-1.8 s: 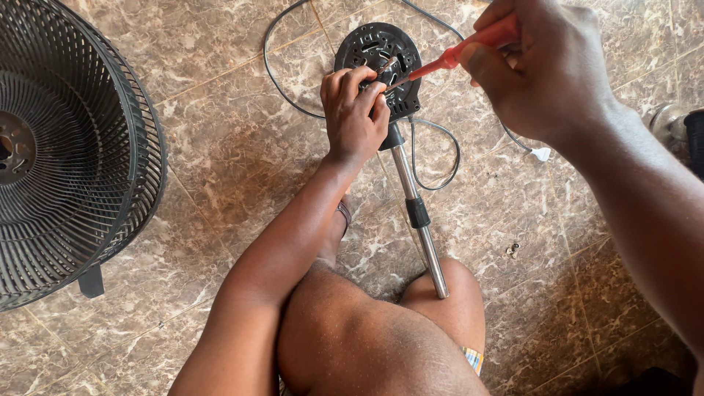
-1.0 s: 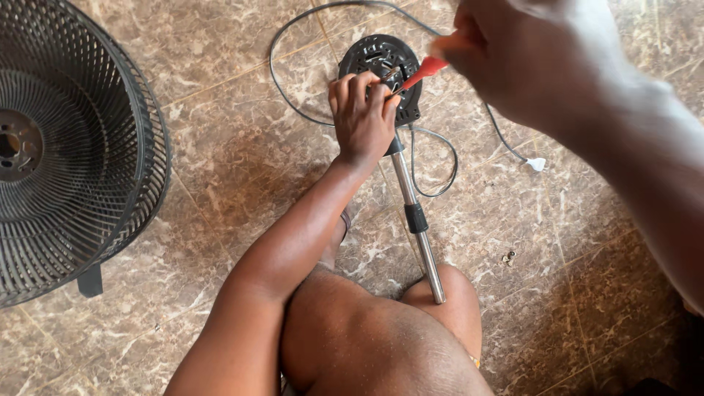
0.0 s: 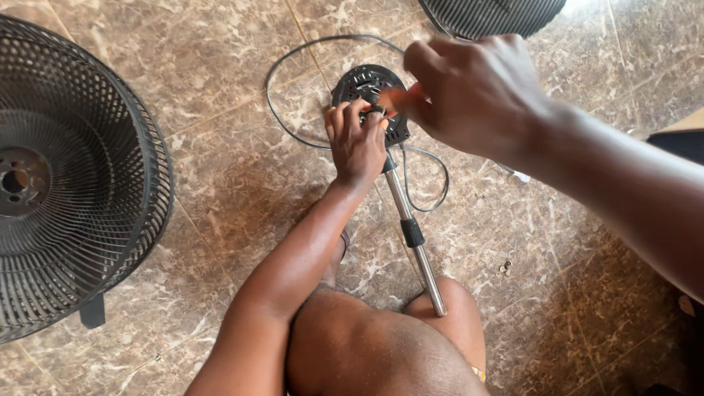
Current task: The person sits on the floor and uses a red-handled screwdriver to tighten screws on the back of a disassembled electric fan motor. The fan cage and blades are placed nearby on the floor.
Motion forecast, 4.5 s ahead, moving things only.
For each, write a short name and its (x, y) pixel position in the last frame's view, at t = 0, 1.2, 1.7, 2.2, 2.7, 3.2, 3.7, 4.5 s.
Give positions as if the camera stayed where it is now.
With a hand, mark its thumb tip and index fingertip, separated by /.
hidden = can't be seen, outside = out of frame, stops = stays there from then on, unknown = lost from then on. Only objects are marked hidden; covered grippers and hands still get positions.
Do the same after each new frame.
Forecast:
red-handled screwdriver: (396, 108) (394, 104) (395, 112) (390, 108) (399, 113) (414, 101) (382, 102) (400, 104)
black fan motor with chrome pole and cord: (371, 106) (370, 105) (367, 105) (370, 107) (370, 105) (370, 106) (357, 115) (368, 117)
right hand: (401, 98)/(421, 79) (400, 109)/(440, 96) (410, 103)/(435, 100) (400, 98)/(445, 94) (396, 92)/(422, 82) (412, 102)/(419, 94) (369, 89)/(399, 78) (394, 103)/(412, 83)

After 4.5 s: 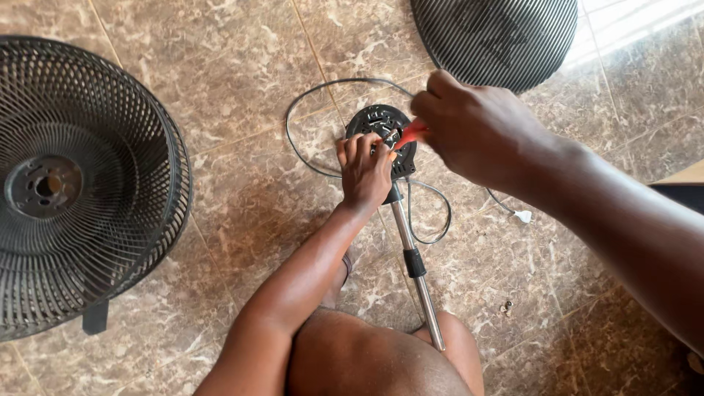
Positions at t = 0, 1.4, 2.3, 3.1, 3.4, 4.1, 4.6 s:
red-handled screwdriver: (412, 133) (418, 135) (434, 130) (475, 178) (466, 176) (458, 179) (458, 179)
black fan motor with chrome pole and cord: (381, 142) (381, 134) (385, 130) (384, 128) (386, 128) (394, 130) (399, 124)
left hand: (394, 153)/(385, 148) (394, 150)/(386, 143) (397, 154)/(390, 139) (393, 145)/(387, 141) (387, 142)/(385, 138) (388, 144)/(389, 141) (400, 140)/(390, 124)
right hand: (407, 132)/(423, 114) (416, 133)/(436, 109) (449, 95)/(454, 99) (508, 183)/(503, 189) (490, 190)/(485, 194) (487, 223)/(491, 224) (495, 219)/(496, 223)

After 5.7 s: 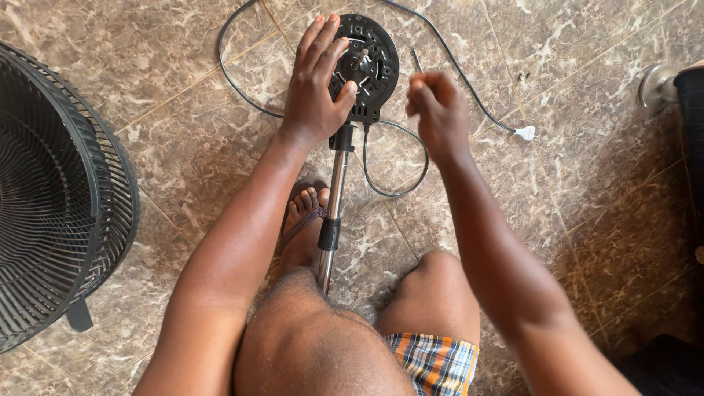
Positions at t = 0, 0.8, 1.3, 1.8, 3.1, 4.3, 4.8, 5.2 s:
red-handled screwdriver: (417, 62) (417, 62) (417, 62) (417, 62) (417, 62) (417, 62) (439, 102) (489, 79)
left hand: (348, 82)/(346, 40) (346, 78)/(333, 36) (347, 79)/(334, 36) (344, 80)/(334, 37) (347, 81)/(337, 38) (346, 83)/(336, 42) (345, 82)/(335, 40) (350, 81)/(317, 29)
right hand: (416, 90)/(411, 94) (389, 69)/(392, 68) (389, 66)/(395, 65) (390, 69)/(396, 65) (389, 68)/(392, 67) (414, 88)/(421, 92) (459, 138)/(465, 134) (543, 103)/(528, 101)

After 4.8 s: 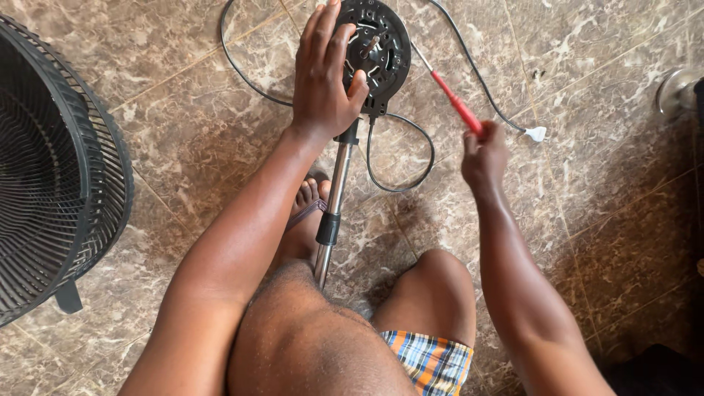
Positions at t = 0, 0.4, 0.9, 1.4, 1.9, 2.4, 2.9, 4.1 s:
red-handled screwdriver: (452, 97) (509, 79) (519, 61) (440, 53) (434, 47) outside (498, 42) (482, 28)
black fan motor with chrome pole and cord: (365, 53) (368, 51) (372, 42) (376, 33) (373, 41) (378, 48) (373, 50) (372, 51)
left hand: (356, 69)/(349, 24) (361, 69)/(331, 9) (355, 72)/(330, 7) (354, 53)/(333, 3) (350, 43)/(335, 2) (355, 61)/(339, 14) (395, 69)/(367, 27) (394, 68)/(367, 25)
right hand: (468, 136)/(475, 131) (563, 108)/(547, 104) (593, 6)/(566, 13) (426, 15)/(427, 18) (416, 29)/(417, 33) outside outside outside

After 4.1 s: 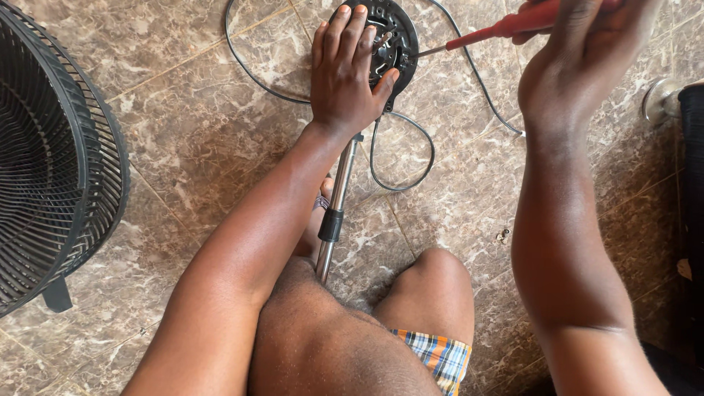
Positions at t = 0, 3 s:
red-handled screwdriver: (504, 27) (457, 22)

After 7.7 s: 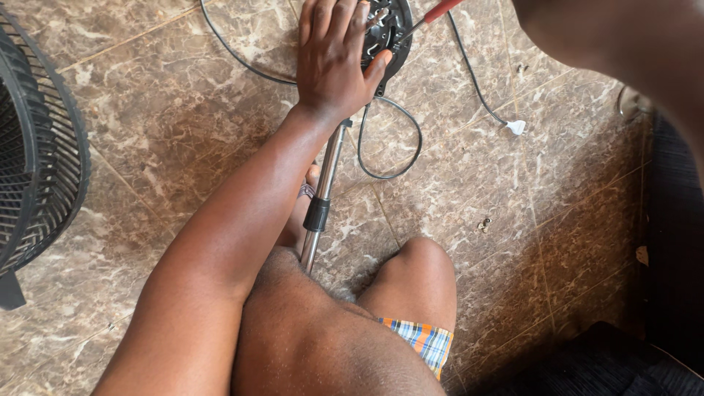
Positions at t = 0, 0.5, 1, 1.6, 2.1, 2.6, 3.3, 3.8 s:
red-handled screwdriver: hidden hidden (581, 33) (446, 61) (439, 61) (433, 62) (431, 62) (450, 74)
left hand: (387, 51)/outside (384, 51)/outside (382, 55)/outside (413, 23)/(405, 32) (408, 53)/(407, 43) (400, 50)/(393, 48) (399, 59)/(408, 47) unknown

